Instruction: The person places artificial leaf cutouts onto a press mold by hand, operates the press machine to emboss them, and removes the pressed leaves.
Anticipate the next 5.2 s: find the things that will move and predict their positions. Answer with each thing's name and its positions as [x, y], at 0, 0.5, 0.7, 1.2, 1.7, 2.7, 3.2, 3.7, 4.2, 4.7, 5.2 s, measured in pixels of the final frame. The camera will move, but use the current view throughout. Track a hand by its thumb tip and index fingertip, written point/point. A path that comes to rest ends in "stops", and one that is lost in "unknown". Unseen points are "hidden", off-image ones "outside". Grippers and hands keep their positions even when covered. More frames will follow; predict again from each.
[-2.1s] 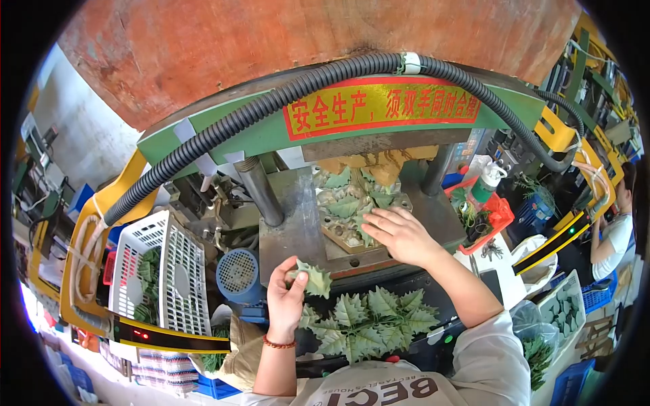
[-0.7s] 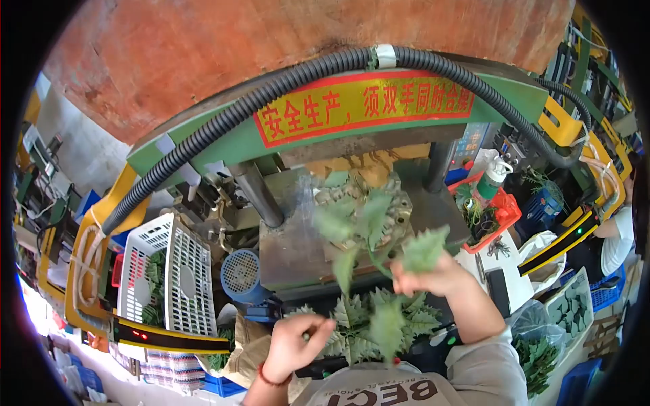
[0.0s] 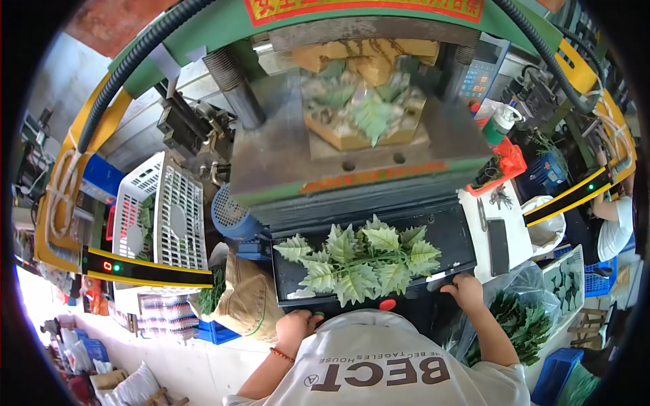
stack of green leaf cutouts: [311, 272] [322, 282] [326, 286] [340, 269] [326, 260] [326, 241] [346, 260] [327, 247] [332, 243] [359, 314] [323, 223]
small green leaf cutout: hidden hidden hidden hidden hidden hidden hidden [370, 268] [392, 196] [378, 189] hidden
left hand: [318, 318]/[305, 325] [313, 311]/[301, 317] [347, 280]/[334, 277] [340, 264]/[335, 263] [330, 260]/[321, 265] [319, 236]/[321, 242] [338, 250]/[331, 257] [313, 232]/[309, 233] [327, 241]/[319, 244] [343, 317]/[342, 314] [314, 216]/[312, 216]
right hand: [440, 291]/[456, 291] [435, 287]/[448, 284] [349, 331]/[360, 295] [358, 268]/[355, 252] [389, 253]/[386, 240] [390, 270]/[375, 267] [361, 243]/[357, 239] [372, 248]/[368, 247] [391, 204]/[390, 192] [388, 172]/[382, 164] [355, 62]/[356, 47]

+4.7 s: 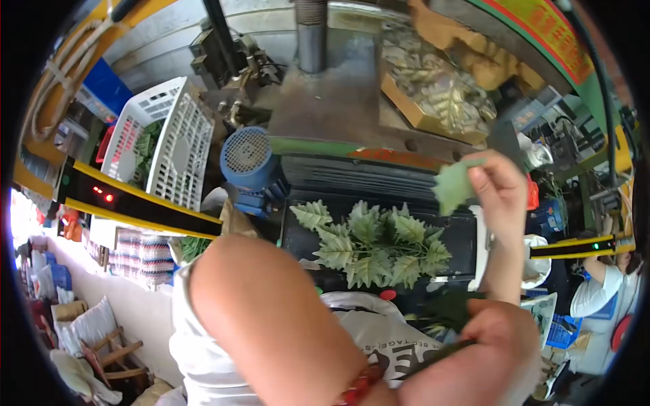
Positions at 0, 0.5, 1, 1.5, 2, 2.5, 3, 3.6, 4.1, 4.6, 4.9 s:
stack of green leaf cutouts: [442, 310] [397, 203] [367, 146] [366, 142] [374, 139] [355, 139] [358, 145] [338, 160] [360, 148] [396, 153] [406, 149]
medium green leaf cutout: hidden hidden hidden hidden hidden hidden [381, 145] [397, 103] stops
medium green leaf cutout: hidden hidden hidden hidden hidden hidden hidden hidden [388, 138] [431, 107] [432, 105]
left hand: [420, 311]/[423, 308] [405, 194]/[402, 193] [360, 147]/[355, 152] [361, 135]/[358, 141] [370, 131]/[366, 134] [343, 134]/[344, 134] [344, 134]/[347, 139] [324, 158]/[326, 159] [362, 143]/[360, 148] [380, 138]/[375, 136] [401, 136]/[396, 131]
right hand: [469, 172]/[465, 163] [433, 52]/[438, 39] [509, 90]/[504, 71] [493, 88]/[482, 70] [418, 72]/[415, 69] [398, 84]/[397, 76] [405, 145]/[406, 142] [408, 115]/[410, 106] [414, 145]/[414, 141] [418, 108]/[420, 111] [446, 105]/[447, 103]

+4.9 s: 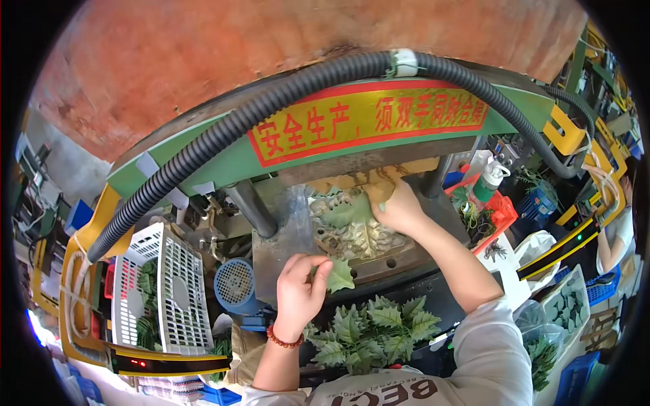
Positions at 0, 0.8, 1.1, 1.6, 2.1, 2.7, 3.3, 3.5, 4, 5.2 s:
stack of green leaf cutouts: [338, 275] [338, 284] [341, 298] [309, 281] [337, 282] [322, 294] [321, 286] hidden hidden hidden
medium green leaf cutout: [362, 208] [379, 206] stops
large green leaf cutout: hidden hidden hidden [352, 265] [353, 297] [363, 229] [363, 222] [364, 230] stops
left hand: [330, 266]/[325, 263] [330, 281]/[323, 285] [325, 283]/[318, 284] [309, 284]/[310, 280] [342, 289]/[339, 291] [316, 297]/[312, 293] [333, 286]/[334, 288] [363, 262]/[360, 256] [365, 259]/[365, 253] [372, 191]/[368, 188]
right hand: [375, 200]/[376, 196] [371, 230]/[377, 226] [359, 285]/[360, 279] [371, 271]/[375, 271] [352, 282]/[356, 282] [371, 252]/[370, 241] [372, 240]/[375, 239] [389, 206]/[391, 204] outside [430, 376]/[420, 379]

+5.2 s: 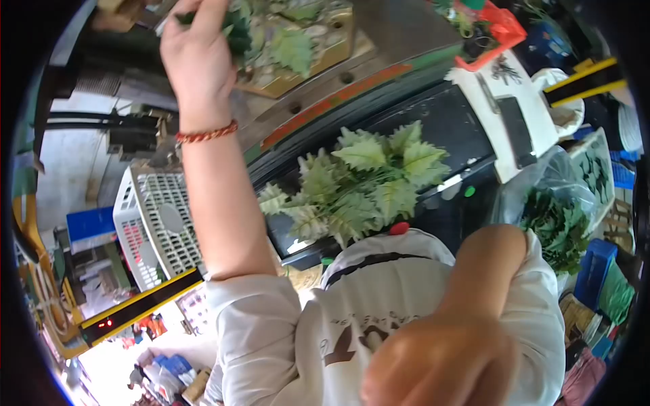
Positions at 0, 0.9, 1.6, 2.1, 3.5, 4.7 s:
artificial leaf sprig: [232, 30] [265, 79] [332, 180] [332, 180] [352, 184] [365, 187]
left hand: outside [272, 200]/[268, 203] [327, 265]/[317, 274] [326, 264]/[316, 273] [318, 216]/[306, 212] [307, 234]/[309, 238]
right hand: [392, 301]/[371, 304] [233, 63]/[228, 62] [458, 196]/[475, 190] [462, 200]/[478, 191] [386, 187]/[387, 158] [336, 229]/[326, 224]

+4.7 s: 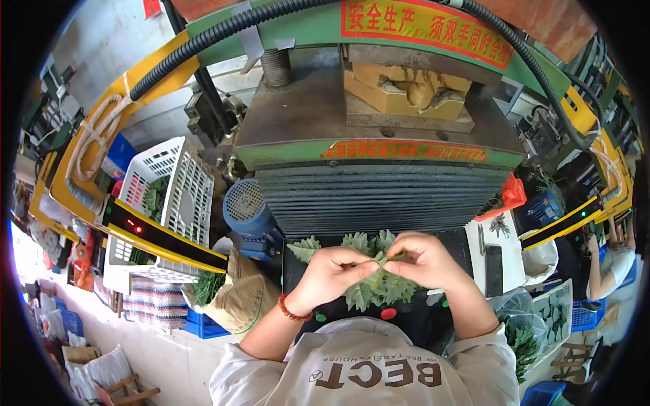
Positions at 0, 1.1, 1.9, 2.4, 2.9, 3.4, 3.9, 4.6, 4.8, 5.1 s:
stack of green leaf cutouts: [374, 268] [385, 263] [368, 213] [351, 187] [339, 160] [321, 177] [328, 184] [331, 182] [318, 187] [342, 183]
small green leaf cutout: hidden [400, 273] [408, 203] hidden hidden hidden hidden hidden hidden hidden
left hand: [372, 269]/[369, 272] [380, 262]/[375, 266] [356, 207]/[356, 207] [340, 183]/[339, 185] [329, 156]/[329, 156] [313, 175]/[310, 168] [320, 184]/[317, 178] [326, 183]/[324, 183] [314, 186]/[313, 183] [332, 181]/[330, 180]
right hand: [389, 273]/[388, 266] [397, 254]/[394, 252] [413, 205]/[410, 197] [437, 72]/[415, 56] [349, 134]/[348, 134] [360, 102]/[357, 98] [370, 105]/[365, 99] [368, 128]/[369, 124] [370, 140]/[371, 129] [360, 171]/[364, 168]

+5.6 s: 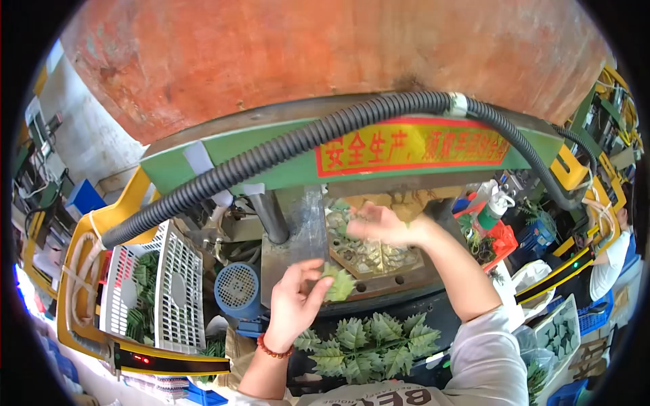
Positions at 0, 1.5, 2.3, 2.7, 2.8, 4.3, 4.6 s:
left hand: [329, 280]/[322, 268] [397, 277]/[392, 260] [411, 229]/[405, 231] [374, 230]/[368, 240] [374, 240]/[368, 249] [351, 380]/[343, 376] [366, 357]/[364, 346]
right hand: [366, 226]/[359, 212] [395, 213]/[394, 207] [410, 225]/[408, 221] [389, 172]/[384, 163] [386, 169]/[381, 159] [440, 357]/[445, 352] [401, 350]/[400, 334]

